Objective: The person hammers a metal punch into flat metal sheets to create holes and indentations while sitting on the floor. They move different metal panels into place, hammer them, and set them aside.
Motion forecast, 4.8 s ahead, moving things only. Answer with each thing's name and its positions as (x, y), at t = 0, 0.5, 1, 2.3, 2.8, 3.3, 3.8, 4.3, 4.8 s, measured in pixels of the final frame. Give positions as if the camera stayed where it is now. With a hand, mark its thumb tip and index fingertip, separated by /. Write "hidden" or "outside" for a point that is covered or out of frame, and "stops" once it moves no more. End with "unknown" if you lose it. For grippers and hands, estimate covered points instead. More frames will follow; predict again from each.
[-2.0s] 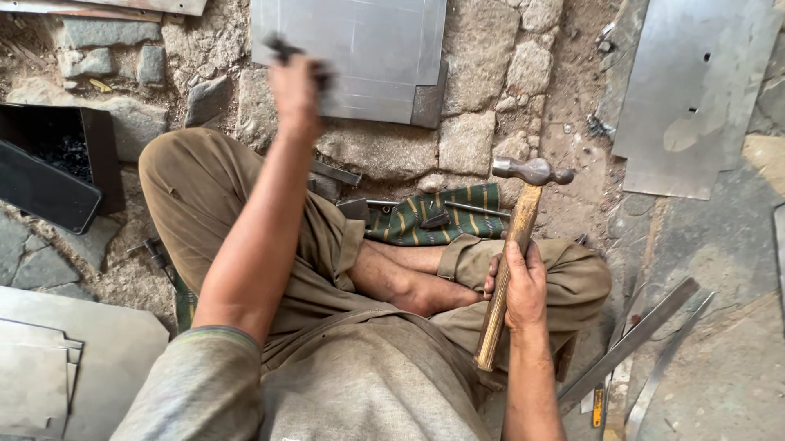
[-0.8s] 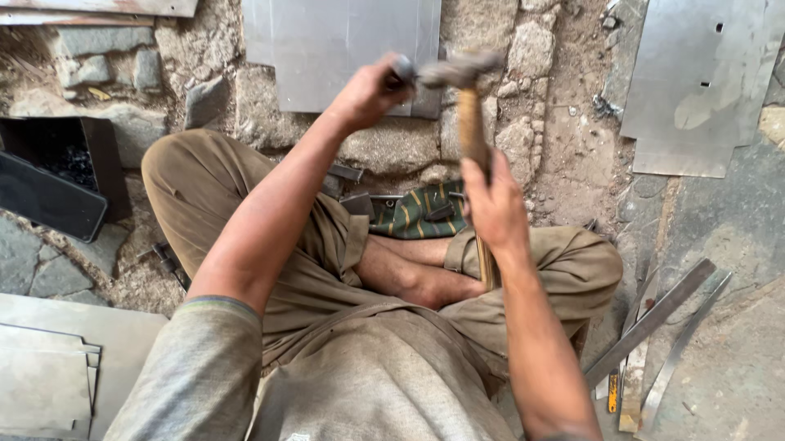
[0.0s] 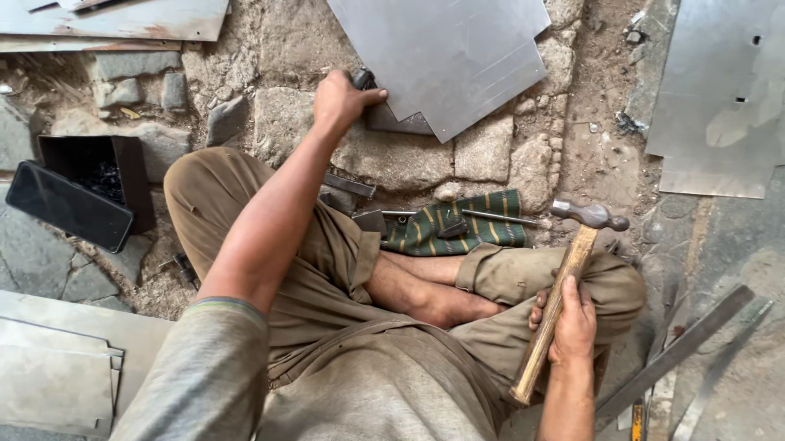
ball-peen hammer with wooden handle: (564, 282) (545, 264) (527, 246) (541, 251) (536, 260) (530, 261) (531, 259) (530, 253) (524, 250)
steel punch: (362, 80) (342, 70) (357, 81) (366, 76) (310, 78) (309, 76) (316, 76) (293, 74) (291, 69)
notched metal sheet with scribed lines: (439, 49) (454, 82) (454, 82) (454, 82) (454, 82) (454, 82) (425, 76) (417, 79) (434, 63)
left hand: (379, 93)/(358, 95) (349, 68)/(333, 61) (371, 86)/(355, 73) (382, 82)/(364, 67) (322, 70)/(306, 68) (334, 83)/(325, 87) (340, 85)/(332, 86) (312, 73)/(307, 91) (310, 64)/(307, 81)
right hand: (573, 278)/(556, 273) (546, 263)/(536, 256) (522, 249)/(513, 239) (538, 256)/(529, 251) (543, 255)/(521, 250) (540, 250)/(516, 247) (540, 245)/(516, 243) (541, 241)/(515, 239) (522, 244)/(519, 250)

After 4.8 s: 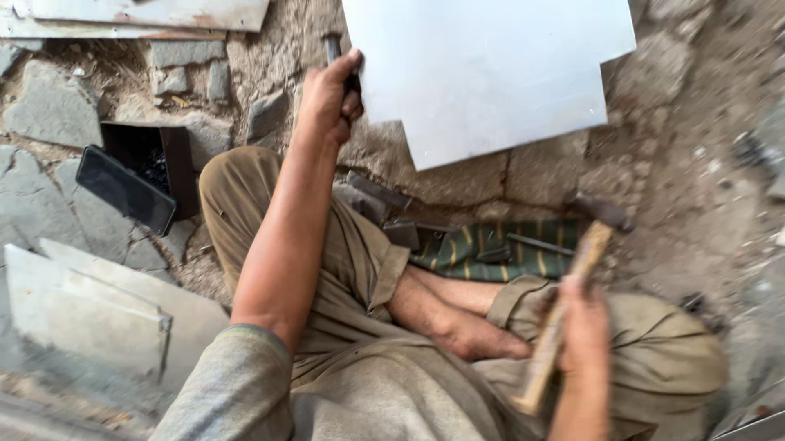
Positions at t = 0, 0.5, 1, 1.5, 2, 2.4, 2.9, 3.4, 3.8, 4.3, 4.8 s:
ball-peen hammer with wooden handle: (572, 288) (487, 339) (487, 339) (487, 339) (487, 339) (487, 339) (487, 339) (531, 315) (535, 322) (509, 310) (379, 186)
steel punch: (336, 59) (319, 96) (344, 104) (382, 102) (384, 107) (384, 106) (386, 100) (357, 102) (371, 103) (373, 99) (389, 107)
notched metal sheet with scribed lines: (491, 67) (463, 33) (483, 12) (530, 35) (515, 68) (506, 72) (489, 76) (453, 109) stops
left hand: (357, 55)/(352, 73) (374, 81)/(376, 96) (424, 82)/(426, 96) (452, 93)/(444, 100) (450, 100)/(443, 112) (451, 99)/(440, 108) (448, 94)/(441, 104) (386, 91)/(381, 82) (402, 94)/(384, 80) (409, 95)/(392, 83) (426, 111)/(414, 90)
right hand: (571, 279)/(567, 281) (542, 169)/(550, 168) (578, 175)/(584, 159) (602, 176)/(603, 171) (582, 185)/(591, 178) (586, 182)/(594, 182) (586, 169)/(594, 168) (553, 275)/(628, 292) (554, 283)/(551, 267) (516, 284)/(529, 262) (440, 184)/(464, 143)

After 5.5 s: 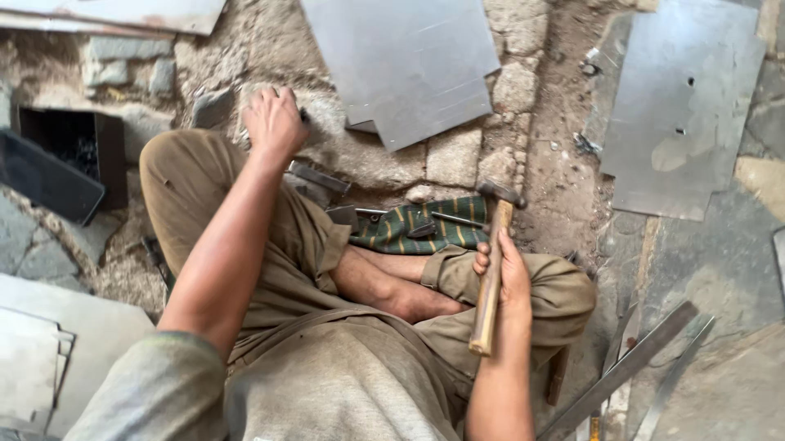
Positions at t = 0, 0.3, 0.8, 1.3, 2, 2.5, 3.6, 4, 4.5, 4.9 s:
ball-peen hammer with wooden handle: (494, 260) (478, 249) (494, 193) (452, 127) (426, 122) (472, 238) (453, 268) stops
steel punch: (300, 116) (212, 106) stops
notched metal sheet with scribed lines: (402, 59) (383, 54) (338, 32) (335, 36) (335, 35) outside (434, 165) (434, 117) (494, 63) outside
left hand: (290, 117)/(285, 108) (340, 88)/(328, 92) (371, 104)/(358, 41) (389, 121)/(388, 61) (389, 118)/(389, 51) (360, 103)/(349, 104) (141, 0)/(157, 13) (231, 100)/(289, 94) (382, 126)/(384, 130) (367, 98)/(373, 100)
right hand: (502, 228)/(486, 227) (489, 224)/(475, 219) (487, 183)/(499, 169) (451, 142)/(468, 112) (423, 141)/(444, 106) (466, 210)/(472, 196) (580, 271)/(551, 231) (506, 217)/(494, 209) (519, 170)/(506, 193) (638, 100)/(704, 68)

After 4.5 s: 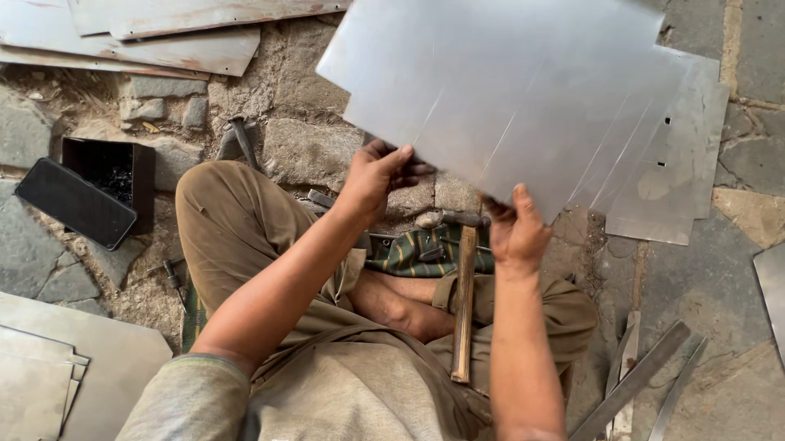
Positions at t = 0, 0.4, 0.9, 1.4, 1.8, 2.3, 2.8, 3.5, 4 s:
ball-peen hammer with wooden handle: (465, 289) (465, 289) (465, 289) (465, 289) (487, 267) (472, 275) (485, 271) (525, 134) (477, 157)
notched metal sheet with scribed lines: (503, 92) (602, 28) (451, 34) (449, 50) (477, 61) stops
small dark metal block: (362, 228) (362, 228) (362, 228) (362, 228) (362, 228) (387, 238) (405, 126) (404, 126) (424, 132)
left hand: (405, 148)/(406, 152) (392, 124)/(397, 126) (334, 85)/(342, 94) (380, 119)/(353, 121) (299, 170)/(282, 133) (379, 235)/(375, 232) (390, 138)/(392, 120) (407, 149)/(396, 112) (429, 155)/(419, 118)
right hand: (530, 186)/(519, 206) (632, 115)/(685, 86) (427, 104)/(418, 86) (471, 205)/(511, 181) (474, 247)/(477, 236) (472, 254)/(459, 249) (473, 272)/(474, 274) (497, 180)/(485, 168) (474, 173)/(478, 182)

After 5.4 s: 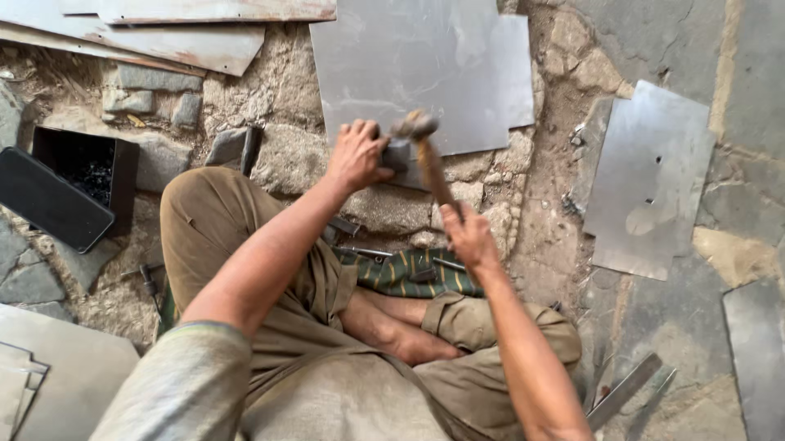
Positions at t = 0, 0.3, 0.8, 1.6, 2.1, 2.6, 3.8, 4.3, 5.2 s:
ball-peen hammer with wooden handle: (435, 178) (455, 189) (484, 198) (520, 189) (474, 199) (513, 221) (449, 193) (531, 277) (537, 316)
notched metal sheet with scribed lines: (423, 67) (424, 67) (406, 61) (383, 71) (371, 75) (376, 73) (342, 59) outside (374, 19)
small dark metal block: (395, 154) (420, 151) (420, 141) (396, 145) (424, 150) (426, 154) (403, 158) (355, 215) (355, 215)
left hand: (390, 175)/(384, 134) (416, 168)/(410, 131) (408, 162)/(396, 124) (379, 164)/(380, 118) (414, 172)/(414, 133) (339, 141)/(368, 124) (393, 181)/(395, 141) (301, 48)/(280, 63) (268, 48)/(300, 37)
right hand: (444, 209)/(447, 212) (469, 213)/(466, 214) (487, 220)/(477, 230) (506, 233)/(487, 228) (476, 229)/(470, 225) (515, 240)/(493, 253) (461, 215)/(459, 225) (526, 289)/(496, 302) (533, 320)/(511, 328)

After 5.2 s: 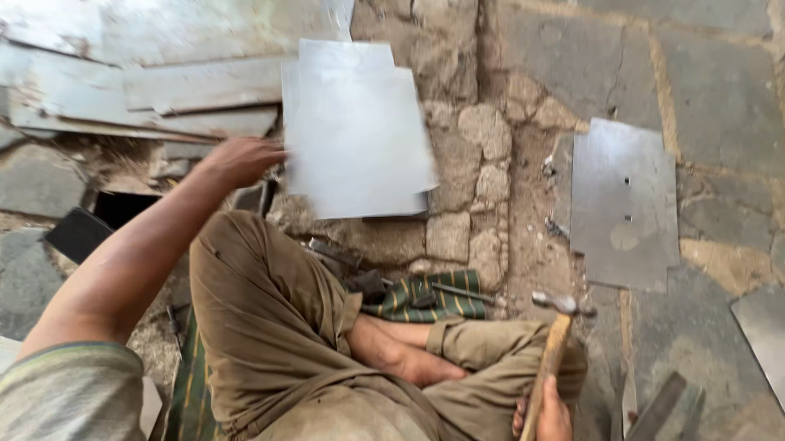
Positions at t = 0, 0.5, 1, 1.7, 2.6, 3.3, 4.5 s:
ball-peen hammer with wooden handle: (548, 365) (458, 217) (423, 220) (413, 231) (538, 365) (533, 384) (550, 381)
notched metal sheet with scribed lines: (356, 129) (326, 143) (326, 159) (327, 155) (335, 112) (409, 140) (395, 191)
left hand: (279, 158)/(303, 148) (375, 222)/(380, 174) (369, 220)/(376, 172) (372, 219)/(379, 169) (292, 153)/(267, 151) (335, 142)/(333, 131) (312, 263)/(297, 237)
right hand: (548, 371)/(529, 383) (459, 246)/(456, 252) (431, 240)/(449, 242) (424, 244)/(433, 259) (549, 365)/(526, 382) (547, 385)/(521, 395) (559, 384)/(533, 395)

